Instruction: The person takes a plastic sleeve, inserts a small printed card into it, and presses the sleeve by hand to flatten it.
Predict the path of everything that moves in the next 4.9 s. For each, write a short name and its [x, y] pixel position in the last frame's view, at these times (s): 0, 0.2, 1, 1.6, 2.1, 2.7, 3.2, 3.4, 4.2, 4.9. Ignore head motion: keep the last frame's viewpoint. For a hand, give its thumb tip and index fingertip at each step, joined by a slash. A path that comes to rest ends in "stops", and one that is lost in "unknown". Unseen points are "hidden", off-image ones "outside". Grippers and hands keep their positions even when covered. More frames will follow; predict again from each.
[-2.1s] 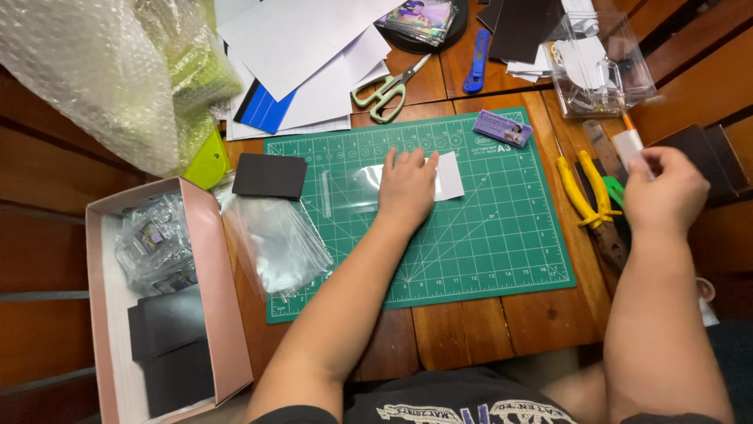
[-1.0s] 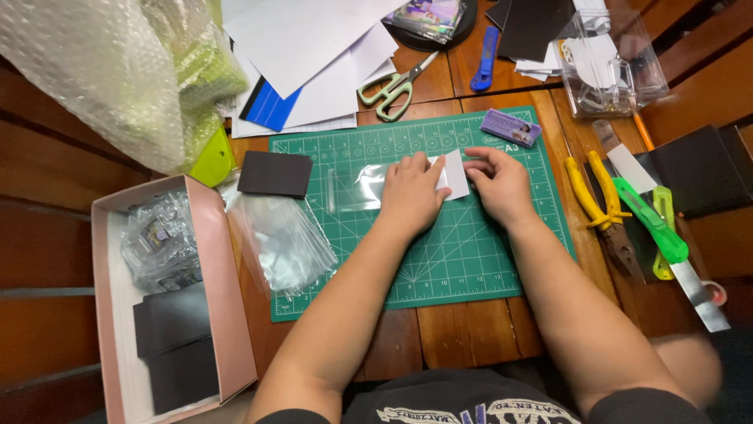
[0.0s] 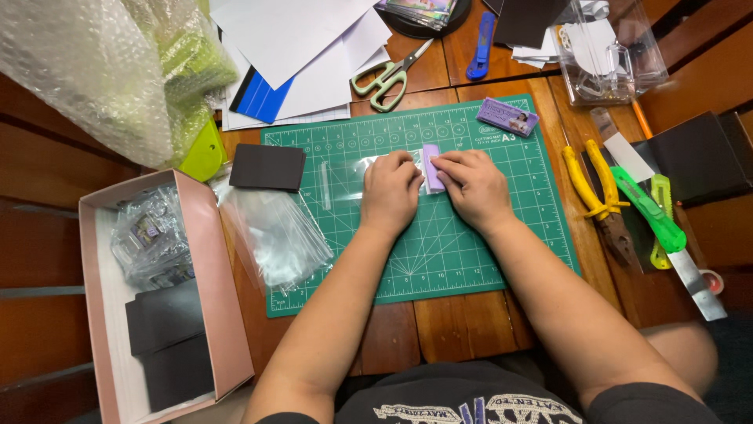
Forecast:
left hand: [423, 177]/[417, 178] [422, 177]/[417, 177] [414, 172]/[416, 169] [417, 175]/[418, 169] [420, 177]/[418, 168] [422, 177]/[418, 167] [423, 177]/[420, 165] [426, 178]/[424, 164] [429, 180]/[425, 151] [428, 180]/[425, 151]
right hand: [439, 171]/[435, 163] [437, 173]/[434, 164] [435, 175]/[432, 166] [435, 175]/[432, 166] [435, 175]/[432, 167] [434, 175]/[431, 167] [435, 175]/[431, 168] [434, 174]/[431, 167] [432, 150]/[448, 152] [436, 160]/[459, 144]

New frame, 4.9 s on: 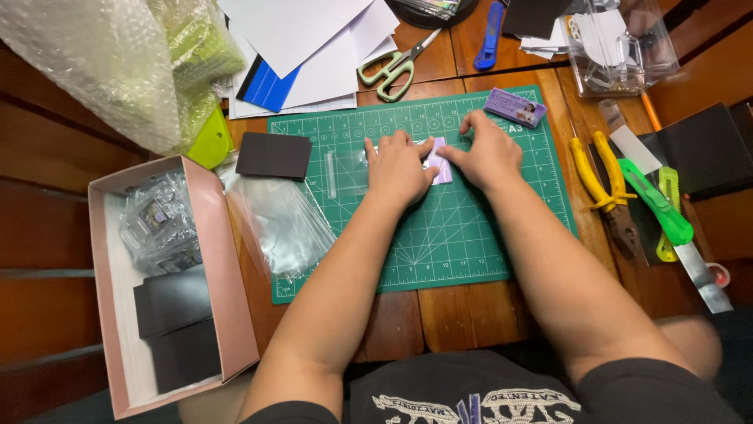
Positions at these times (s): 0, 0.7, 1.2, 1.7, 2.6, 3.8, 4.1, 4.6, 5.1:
clear plastic sleeve: [371, 168] [370, 169] [369, 170] [369, 170] [368, 169] [366, 167] [371, 168] [371, 169] [419, 193]
purple header label with white back: [439, 161] [439, 159] [439, 161] [439, 160] [438, 160] [437, 160] [436, 152] [435, 146] [426, 136]
left hand: [435, 170]/[432, 142] [437, 180]/[431, 139] [439, 182]/[431, 140] [435, 182]/[429, 141] [438, 182]/[425, 138] [439, 183]/[416, 130] [435, 181]/[419, 130] [427, 180]/[416, 129] [421, 139]/[414, 137]
right hand: [442, 150]/[466, 134] [444, 181]/[469, 148] [440, 141]/[463, 136] [440, 137]/[459, 139] [438, 156]/[465, 145] [427, 134]/[454, 141] [430, 156]/[449, 144] [424, 164]/[439, 142] [424, 146]/[434, 136]

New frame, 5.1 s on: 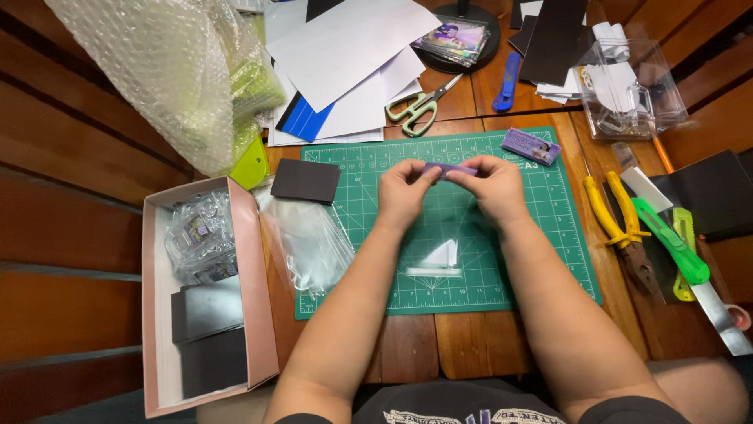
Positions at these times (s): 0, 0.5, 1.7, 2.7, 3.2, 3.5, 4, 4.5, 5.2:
clear plastic sleeve: [439, 221] [446, 218] [480, 179] [478, 215] stops
purple header label with white back: [447, 170] [434, 176] [492, 115] hidden hidden hidden hidden hidden [439, 243]
holographic printed card with black back: [306, 181] [306, 181] [306, 181] [306, 181] [306, 181] [301, 179] [301, 179] [336, 161] [487, 141]
left hand: [442, 172]/[435, 169] [447, 173]/[437, 166] [362, 155]/[383, 147] [450, 214]/[450, 201] [454, 213]/[452, 200] [456, 215]/[454, 201] [454, 220]/[454, 200] [439, 216]/[441, 201] [468, 221]/[474, 193]
right hand: [445, 178]/[454, 170] [445, 164]/[451, 163] [507, 114]/[510, 119] [356, 188]/[350, 178] [307, 205]/[309, 173] [309, 202]/[316, 180] [326, 184]/[317, 169] [345, 159]/[341, 156] [500, 155]/[507, 147]

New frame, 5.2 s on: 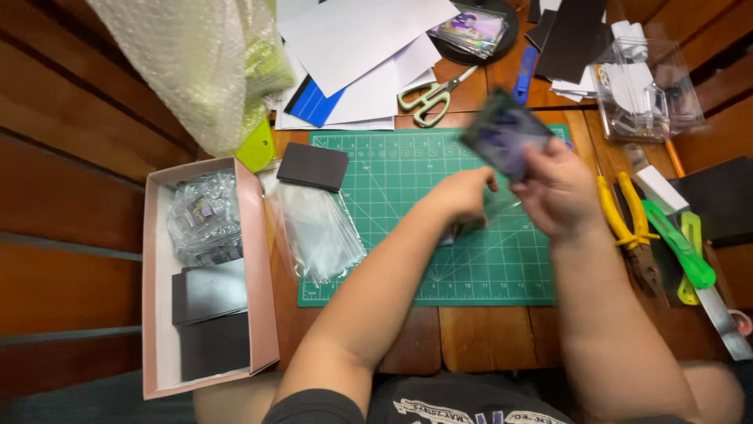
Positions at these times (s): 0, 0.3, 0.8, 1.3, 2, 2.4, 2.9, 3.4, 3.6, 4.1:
clear plastic sleeve: [488, 206] [466, 209] [459, 203] [462, 203] [459, 212] [457, 208] [454, 211] [450, 214] [455, 212] [458, 213]
purple header label with white back: [447, 237] [433, 241] [431, 240] [432, 243] [425, 246] [423, 244] [421, 243] [423, 242] [429, 242] [434, 255]
holographic printed card with black back: [508, 134] [556, 159] [564, 161] [545, 161] [532, 146] [532, 147] [526, 146] [515, 158] [510, 156] [486, 152]
left hand: [478, 216]/[485, 188] [480, 193]/[472, 191] [465, 178]/[462, 184] [472, 172]/[468, 175] [473, 174]/[475, 178] [472, 173]/[472, 178] [469, 174]/[470, 180] [466, 175]/[467, 178] [468, 177]/[470, 179] [477, 184]/[474, 181]
right hand: [521, 149]/[528, 142] [573, 164]/[577, 158] [578, 168]/[595, 161] [563, 167]/[575, 155] [555, 147]/[563, 129] [550, 151]/[554, 128] [545, 148]/[547, 127] [537, 154]/[533, 128] [534, 149]/[527, 117] [510, 124]/[510, 109]

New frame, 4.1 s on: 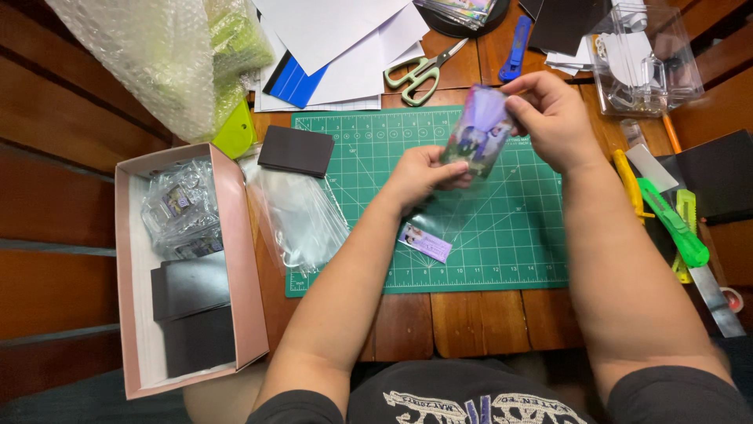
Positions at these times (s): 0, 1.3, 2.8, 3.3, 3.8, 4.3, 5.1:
clear plastic sleeve: [449, 198] [449, 189] [448, 190] [450, 183] [453, 176] [453, 176] [474, 144]
purple header label with white back: [425, 241] [441, 232] [441, 236] [441, 225] [443, 218] [444, 220] [448, 189]
holographic printed card with black back: [478, 132] [451, 164] [450, 179] [451, 173] [456, 166] [454, 170] [473, 141]
left hand: [469, 167]/[466, 163] [461, 176]/[452, 171] [458, 176]/[452, 170] [457, 179]/[454, 170] [453, 182]/[453, 172] [453, 182]/[456, 173] [441, 177]/[440, 150]
right hand: [503, 101]/[503, 84] [464, 136]/[468, 124] [453, 152]/[455, 140] [455, 139]/[464, 132] [462, 138]/[465, 124] [463, 135]/[457, 131] [496, 117]/[487, 102]

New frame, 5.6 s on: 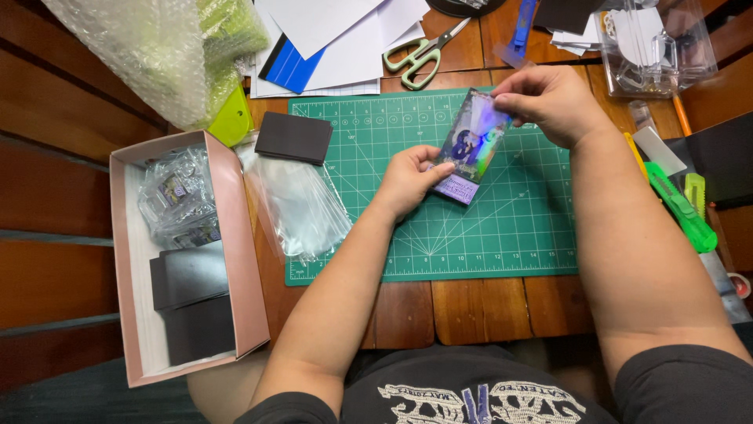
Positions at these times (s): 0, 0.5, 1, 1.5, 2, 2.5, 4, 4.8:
clear plastic sleeve: [476, 137] [475, 138] [475, 137] [475, 135] [473, 137] [475, 136] [450, 187] [452, 185]
purple header label with white back: [455, 187] [456, 191] [456, 189] [455, 188] [455, 189] [453, 186] [431, 135] [431, 135]
holographic printed card with black back: [475, 134] [474, 138] [474, 136] [474, 134] [472, 137] [474, 138] [456, 183] [454, 179]
left hand: [453, 168]/[451, 156] [461, 183]/[455, 156] [460, 183]/[450, 151] [459, 182]/[448, 150] [460, 181]/[452, 153] [451, 188]/[451, 163] [451, 164]/[449, 165] [459, 209]/[439, 161]
right hand: [494, 103]/[494, 95] [492, 108]/[498, 103] [498, 108]/[501, 103] [499, 104]/[504, 100] [495, 99]/[497, 96] [498, 105]/[495, 76] [473, 249]/[469, 237] [468, 241]/[470, 239]

